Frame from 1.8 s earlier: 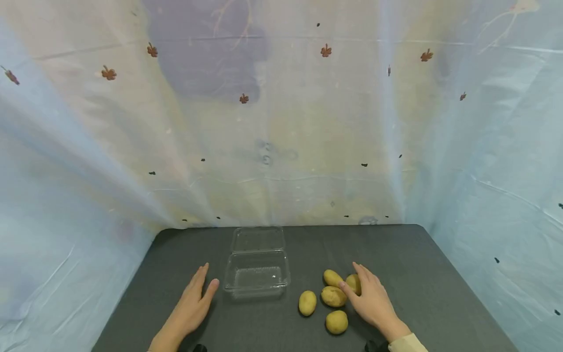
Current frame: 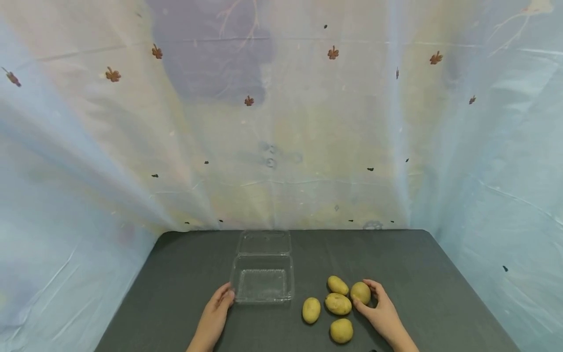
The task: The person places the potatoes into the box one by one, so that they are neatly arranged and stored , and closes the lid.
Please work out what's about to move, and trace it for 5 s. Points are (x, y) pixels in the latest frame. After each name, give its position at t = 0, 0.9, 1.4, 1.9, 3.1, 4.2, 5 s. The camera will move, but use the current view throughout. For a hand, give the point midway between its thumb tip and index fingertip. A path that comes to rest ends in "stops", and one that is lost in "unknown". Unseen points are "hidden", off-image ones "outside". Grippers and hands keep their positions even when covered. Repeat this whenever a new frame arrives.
round brownish potato: (360, 292) (360, 293) (354, 274) (317, 262) (270, 272) (266, 281) (256, 277)
left hand: (228, 288) (233, 288) (239, 292) stops
right hand: (355, 290) (355, 293) (349, 273) (311, 264) (264, 274) (261, 283) (255, 278)

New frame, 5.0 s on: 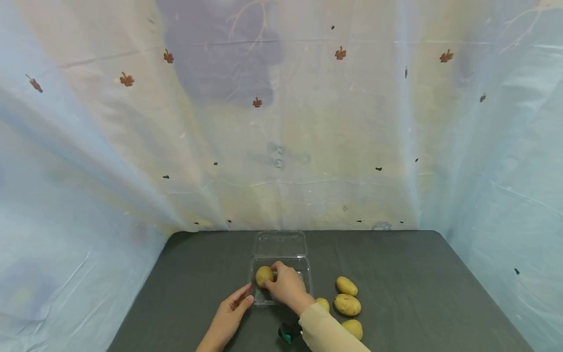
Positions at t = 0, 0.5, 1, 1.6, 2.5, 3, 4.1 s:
right hand: (263, 278) (272, 280) (266, 282) (264, 280) (302, 271) (339, 284) (348, 306)

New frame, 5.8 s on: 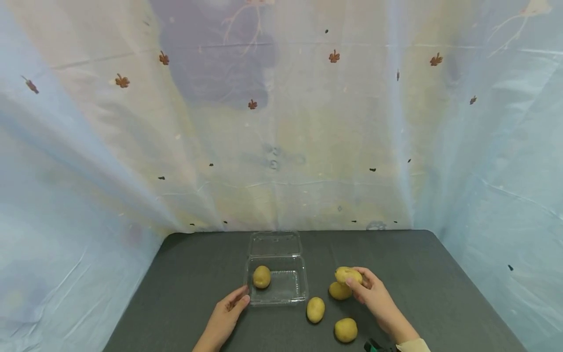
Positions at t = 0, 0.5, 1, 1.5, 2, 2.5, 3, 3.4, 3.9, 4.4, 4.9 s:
large oblong speckled potato: (348, 276) (304, 270) (284, 275) (280, 283) (277, 278) stops
right hand: (344, 276) (302, 269) (279, 274) (273, 282) (274, 279) (274, 279) (275, 278) (288, 268) (317, 270) (329, 285) (332, 290)

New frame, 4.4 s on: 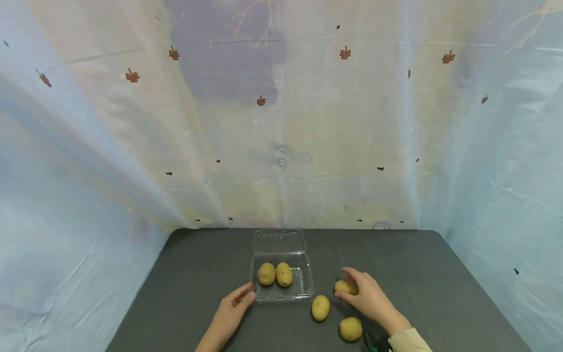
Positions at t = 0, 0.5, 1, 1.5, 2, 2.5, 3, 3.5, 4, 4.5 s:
small oval yellow potato: (345, 287) (347, 290) (345, 293) (345, 295) (345, 295) (343, 292) (337, 284) (317, 268) (303, 266) (297, 269)
right hand: (335, 283) (337, 289) (337, 294) (339, 297) (339, 296) (337, 296) (329, 287) (309, 270) (296, 268) (290, 272)

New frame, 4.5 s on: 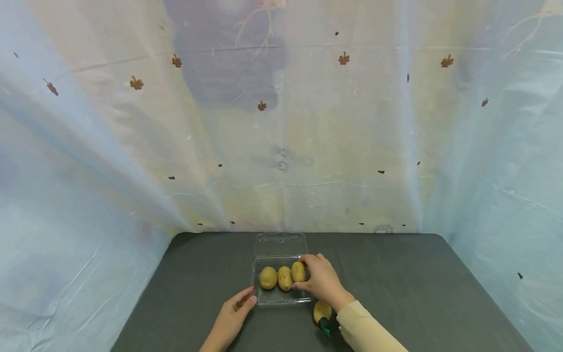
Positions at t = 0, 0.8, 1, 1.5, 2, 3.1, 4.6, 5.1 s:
right hand: (291, 275) (291, 278) (292, 278) (295, 273) (309, 274) (341, 317) (353, 334) (355, 331)

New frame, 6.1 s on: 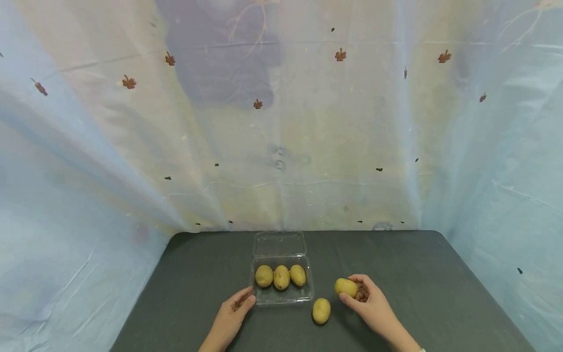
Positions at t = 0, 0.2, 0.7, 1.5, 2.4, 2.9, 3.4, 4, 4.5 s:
plump yellow potato: (346, 288) (339, 281) (314, 276) (279, 279) (268, 286) (266, 287) (262, 293) stops
right hand: (341, 289) (333, 282) (308, 276) (273, 281) (262, 288) (260, 289) (259, 293) (267, 292) (286, 278)

